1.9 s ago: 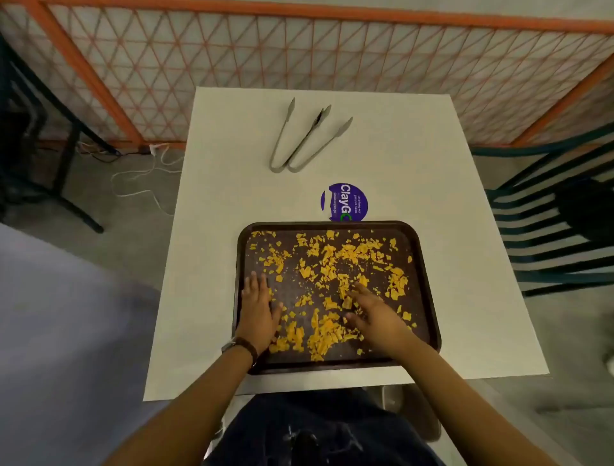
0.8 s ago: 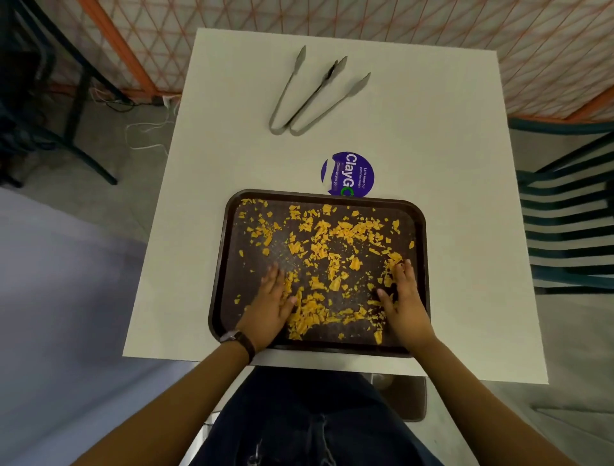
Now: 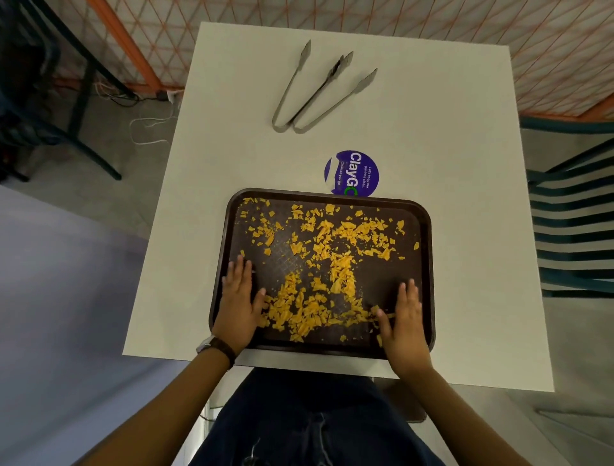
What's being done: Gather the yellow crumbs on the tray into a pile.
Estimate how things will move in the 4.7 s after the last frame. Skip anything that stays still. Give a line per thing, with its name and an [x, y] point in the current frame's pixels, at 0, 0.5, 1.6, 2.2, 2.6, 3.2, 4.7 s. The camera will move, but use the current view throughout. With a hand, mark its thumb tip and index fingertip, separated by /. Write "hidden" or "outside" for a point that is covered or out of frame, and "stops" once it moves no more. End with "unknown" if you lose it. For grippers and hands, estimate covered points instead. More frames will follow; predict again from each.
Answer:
yellow crumbs: [326, 269] [329, 269] [322, 271] [312, 272] [317, 267] stops
left hand: [263, 286]/[246, 259] [284, 289]/[264, 259] [258, 314]/[242, 282] [241, 313]/[234, 283] [210, 314]/[215, 282] [241, 300]/[232, 268] [272, 246]/[256, 217]
right hand: [377, 308]/[401, 280] [380, 326]/[405, 298] [367, 337]/[398, 314] [292, 342]/[301, 299] [230, 344]/[217, 315] [316, 321]/[319, 283] [322, 276]/[333, 244]

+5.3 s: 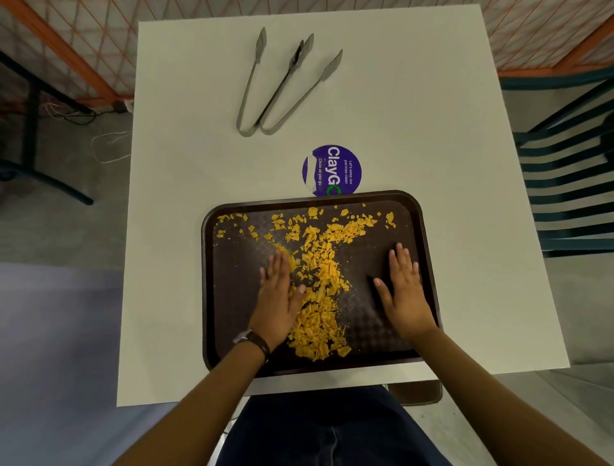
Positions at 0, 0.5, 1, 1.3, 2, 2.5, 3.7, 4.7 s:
yellow crumbs: [319, 279] [307, 279] [311, 283] [309, 283] [308, 287] [309, 285] [308, 294] [309, 304]
left hand: [305, 283]/[284, 250] [277, 273]/[253, 244] [249, 236]/[225, 214] [285, 258]/[269, 227] [254, 241]/[232, 218] [282, 261]/[269, 228] [295, 238]/[291, 210] [253, 289]/[256, 264]
right hand: [373, 278]/[391, 248] [309, 287]/[328, 252] [379, 235]/[397, 207] [370, 241]/[386, 214] [342, 259]/[356, 225] [319, 256]/[331, 222] [312, 263]/[311, 232] [284, 255]/[282, 226]

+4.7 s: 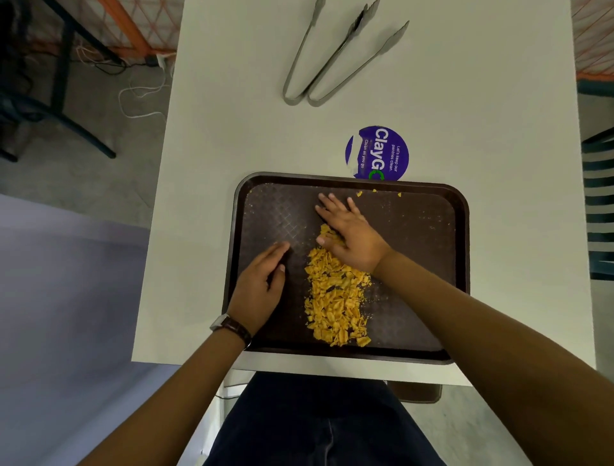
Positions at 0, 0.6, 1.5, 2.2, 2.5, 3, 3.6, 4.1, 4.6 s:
left hand: [283, 266]/[288, 241] [277, 263]/[279, 238] [268, 264]/[270, 237] [273, 264]/[275, 238] [272, 263]/[274, 238] [295, 214]/[258, 189] [320, 255]/[311, 215] [318, 215]/[280, 185] [336, 241]/[341, 218]
right hand: [318, 236]/[318, 206] [378, 218]/[398, 196] [330, 224]/[327, 203] [406, 234]/[424, 213] [331, 260]/[334, 230] [356, 276]/[380, 238] [354, 278]/[380, 237] [355, 282]/[376, 238] [394, 245]/[414, 214]

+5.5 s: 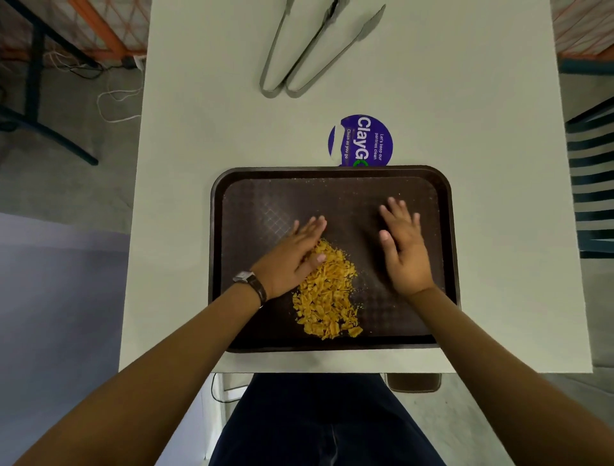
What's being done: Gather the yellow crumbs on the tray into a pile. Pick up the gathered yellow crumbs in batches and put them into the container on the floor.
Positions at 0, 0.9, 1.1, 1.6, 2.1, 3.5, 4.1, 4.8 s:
yellow crumbs: [326, 291] [321, 286] [319, 285] [315, 281] [324, 277] [317, 272] [316, 261] [324, 267]
left hand: [328, 252]/[323, 216] [312, 270]/[291, 228] [296, 311]/[269, 249] [302, 339]/[272, 262] [337, 323]/[309, 248] [306, 305]/[274, 253] [265, 285]/[260, 252] [292, 273]/[294, 243]
right hand: [382, 228]/[382, 206] [355, 299]/[370, 241] [384, 336]/[382, 260] [321, 316]/[334, 241] [365, 333]/[379, 263] [329, 305]/[346, 235] [290, 280]/[295, 254] [361, 237]/[348, 239]

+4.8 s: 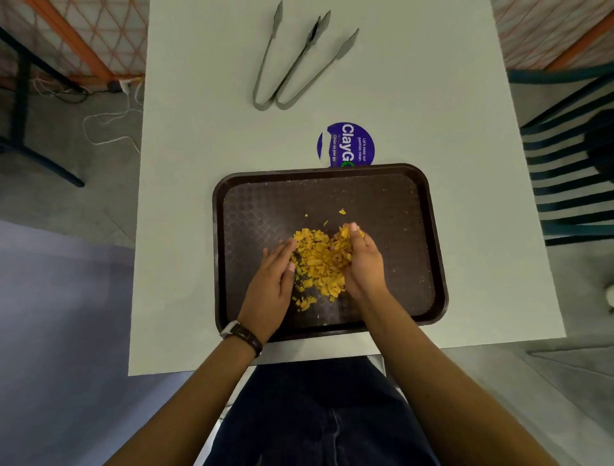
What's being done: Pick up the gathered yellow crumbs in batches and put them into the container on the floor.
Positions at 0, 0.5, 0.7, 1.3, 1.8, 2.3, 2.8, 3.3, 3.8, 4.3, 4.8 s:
yellow crumbs: [319, 262] [314, 254] [314, 254] [314, 254] [314, 254] [314, 254] [314, 254] [314, 254] [324, 262] [328, 246] [323, 256]
handful of yellow crumbs: [343, 245] [412, 299] [455, 359] [433, 386] [395, 358] [395, 358] [395, 358] hidden hidden hidden hidden
left hand: [294, 262]/[293, 236] [354, 278]/[369, 271] [393, 333]/[405, 325] [405, 378]/[415, 379] [405, 382]/[416, 386] outside [357, 404]/[377, 399] [296, 272]/[306, 258] [317, 250]/[311, 223] [335, 254]/[333, 235] [299, 238]/[314, 226]
right hand: [353, 227]/[341, 230] [426, 274]/[412, 279] [470, 335]/[461, 342] [442, 377]/[435, 376] [453, 381]/[434, 376] outside [450, 400]/[427, 389] [368, 297]/[365, 285] [332, 275]/[354, 256] [320, 255]/[331, 237] [337, 240]/[318, 229]

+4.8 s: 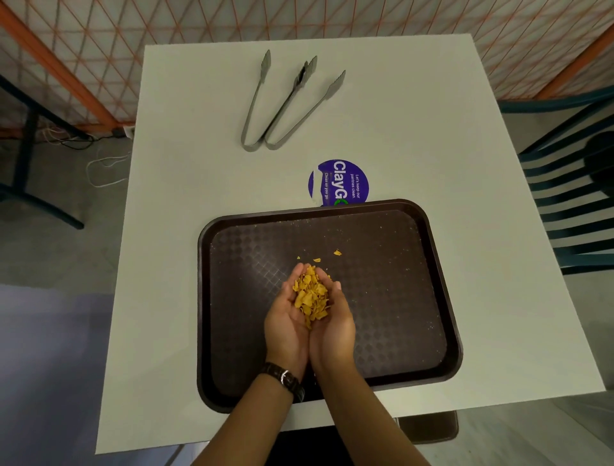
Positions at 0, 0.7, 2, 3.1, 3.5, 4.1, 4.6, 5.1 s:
yellow crumbs: [319, 297] [312, 307] [312, 307] [312, 307] [312, 307] [312, 307] [307, 318] [309, 294]
handful of yellow crumbs: [311, 294] [384, 309] [427, 404] [414, 410] [414, 410] hidden hidden hidden
left hand: [290, 285]/[307, 270] [382, 318]/[396, 293] [434, 403]/[440, 404] outside [383, 464]/[394, 422] [294, 327]/[313, 313] [230, 306]/[258, 288] [213, 317]/[240, 300]
right hand: [331, 287]/[311, 274] [457, 327]/[405, 302] [475, 422]/[447, 410] outside outside [272, 374]/[275, 309] [285, 364]/[306, 295] [293, 314]/[314, 264]

